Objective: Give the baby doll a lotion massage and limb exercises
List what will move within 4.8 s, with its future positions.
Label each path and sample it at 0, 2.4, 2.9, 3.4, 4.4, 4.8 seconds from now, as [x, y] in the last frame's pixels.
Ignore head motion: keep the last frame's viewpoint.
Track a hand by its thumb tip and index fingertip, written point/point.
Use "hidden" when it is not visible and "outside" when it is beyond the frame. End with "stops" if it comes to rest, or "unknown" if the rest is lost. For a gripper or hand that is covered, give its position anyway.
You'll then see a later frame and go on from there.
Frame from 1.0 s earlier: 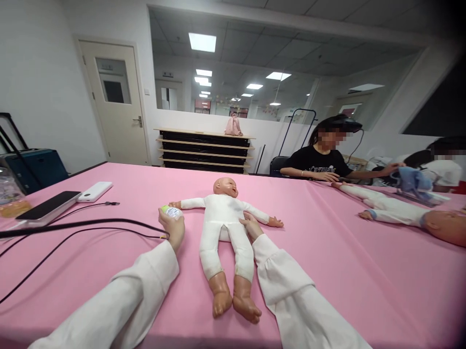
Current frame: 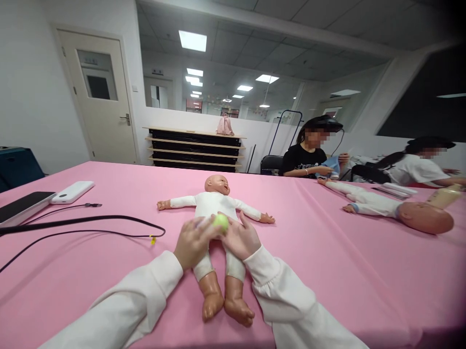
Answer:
small lotion bottle with green cap: [216, 224] [165, 216] stops
left hand: [204, 232]/[215, 223] [227, 264]/[236, 247] [226, 184]/[228, 179] [212, 177]/[209, 178] [216, 179]/[213, 174] [214, 179]/[212, 174]
right hand: [237, 209]/[220, 211] [236, 216]/[213, 221] [238, 178]/[237, 176] [218, 180]/[219, 177] stops

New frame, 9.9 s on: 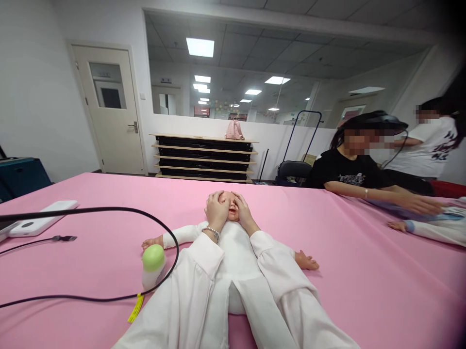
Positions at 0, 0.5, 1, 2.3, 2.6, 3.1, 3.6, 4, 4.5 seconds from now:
left hand: [226, 198]/[224, 192] [228, 199]/[224, 191] [223, 198]/[224, 192] [226, 207]/[224, 199] [235, 220]/[224, 199] [229, 214]/[223, 199] [231, 218]/[222, 200] stops
right hand: [235, 198]/[231, 193] [233, 199]/[232, 193] [235, 199]/[231, 193] [238, 212]/[237, 204] [236, 217]/[237, 204] [238, 215]/[236, 205] [235, 220]/[237, 206] stops

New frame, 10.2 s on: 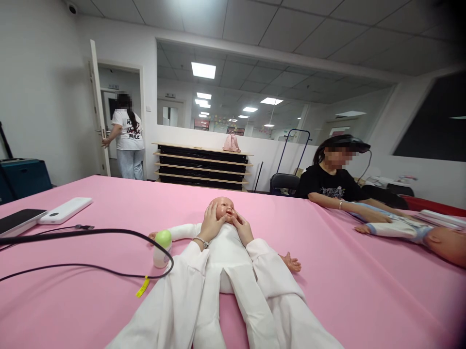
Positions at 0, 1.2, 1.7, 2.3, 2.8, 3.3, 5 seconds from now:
left hand: [226, 215]/[217, 202] [226, 216]/[218, 202] [223, 214]/[217, 202] [221, 212]/[217, 203] [223, 214]/[217, 202] [216, 212]/[217, 203] [196, 232]/[203, 221]
right hand: [231, 215]/[231, 209] [231, 216]/[230, 208] [234, 214]/[231, 208] [234, 214]/[231, 208] [231, 217]/[231, 208] [234, 216]/[232, 211] [251, 244]/[245, 237]

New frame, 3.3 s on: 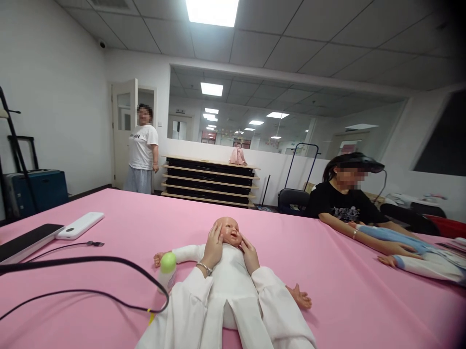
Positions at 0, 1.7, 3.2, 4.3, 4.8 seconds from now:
small lotion bottle with green cap: [167, 272] [167, 272] [163, 267] [207, 327] [172, 276]
left hand: [220, 233]/[221, 224] [200, 254]/[206, 243] [171, 268]/[152, 256] [198, 327]/[213, 319] [174, 282]/[170, 262]
right hand: [239, 238]/[236, 232] [255, 270]/[250, 261] [235, 280]/[210, 289] [218, 301]/[193, 317] [216, 305]/[198, 322]

